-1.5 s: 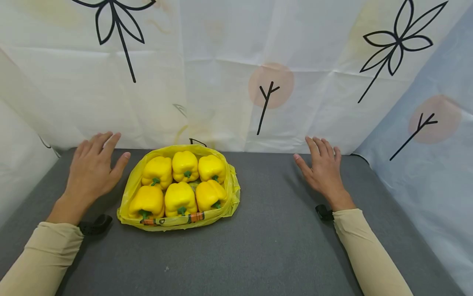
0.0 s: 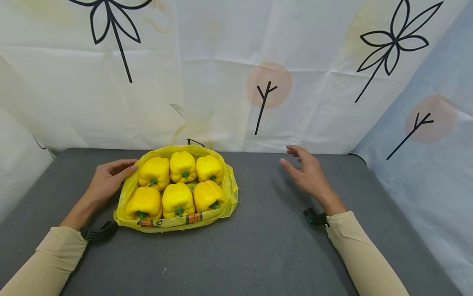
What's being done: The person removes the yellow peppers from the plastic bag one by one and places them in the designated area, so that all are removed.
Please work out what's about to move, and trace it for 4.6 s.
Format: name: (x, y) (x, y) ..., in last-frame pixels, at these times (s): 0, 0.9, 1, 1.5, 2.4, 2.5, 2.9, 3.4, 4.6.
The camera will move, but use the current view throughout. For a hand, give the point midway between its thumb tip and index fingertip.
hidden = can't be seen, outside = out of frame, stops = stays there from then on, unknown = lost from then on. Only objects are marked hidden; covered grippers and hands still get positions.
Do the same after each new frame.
right hand: (283, 154) (236, 165) (228, 167) (213, 181) (209, 190) (209, 190) (208, 193) stops

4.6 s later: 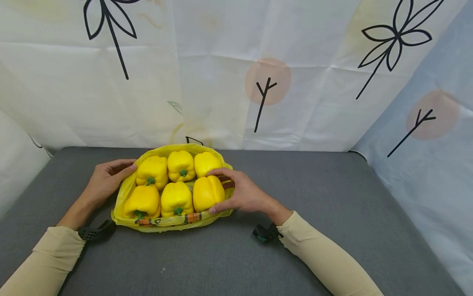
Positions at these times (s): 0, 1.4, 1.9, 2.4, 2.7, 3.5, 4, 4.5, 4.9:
yellow bell pepper: (208, 194) (230, 162) (242, 156) (249, 156) stops
right hand: (208, 193) (231, 160) (244, 153) (251, 153) stops

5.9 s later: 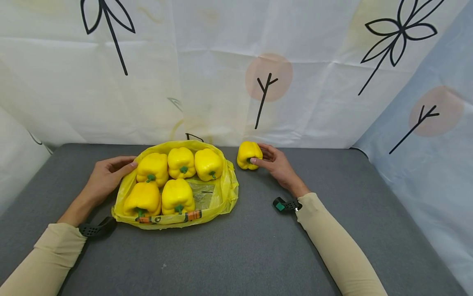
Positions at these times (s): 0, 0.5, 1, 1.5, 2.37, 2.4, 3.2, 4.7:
right hand: (253, 152) (254, 152) (255, 149) (259, 146) (256, 141) (256, 141) (243, 148) (193, 163)

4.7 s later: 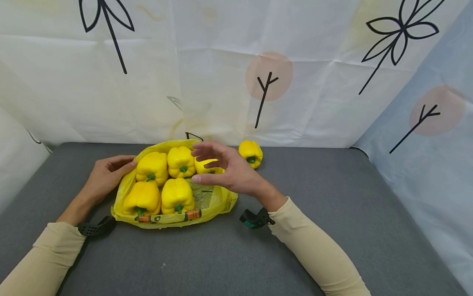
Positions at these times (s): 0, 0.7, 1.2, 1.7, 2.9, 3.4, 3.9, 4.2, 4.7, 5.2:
right hand: (193, 162) (185, 174) (182, 179) (177, 184) (175, 193) (174, 195) stops

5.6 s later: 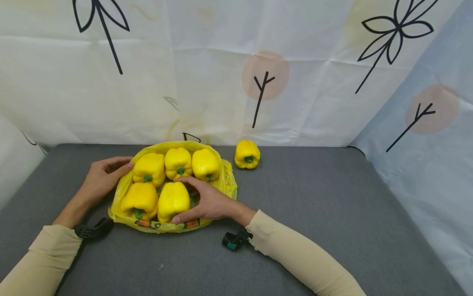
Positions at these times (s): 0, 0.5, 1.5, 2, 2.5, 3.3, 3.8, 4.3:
yellow bell pepper: (174, 202) (174, 202) (173, 200) (174, 195) (178, 189) (206, 176) (218, 166) (233, 154)
right hand: (173, 199) (173, 199) (172, 196) (173, 191) (177, 185) (204, 172) (218, 163) (232, 151)

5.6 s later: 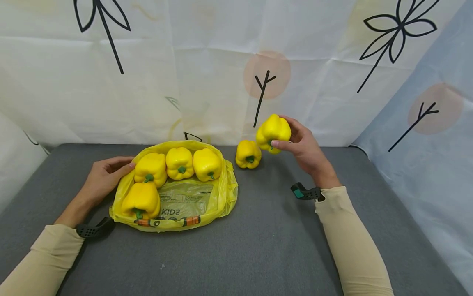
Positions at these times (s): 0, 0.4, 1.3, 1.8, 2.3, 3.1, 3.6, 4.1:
yellow bell pepper: (273, 134) (278, 136) (278, 147) (275, 152) stops
right hand: (274, 129) (279, 130) (279, 141) (275, 147) stops

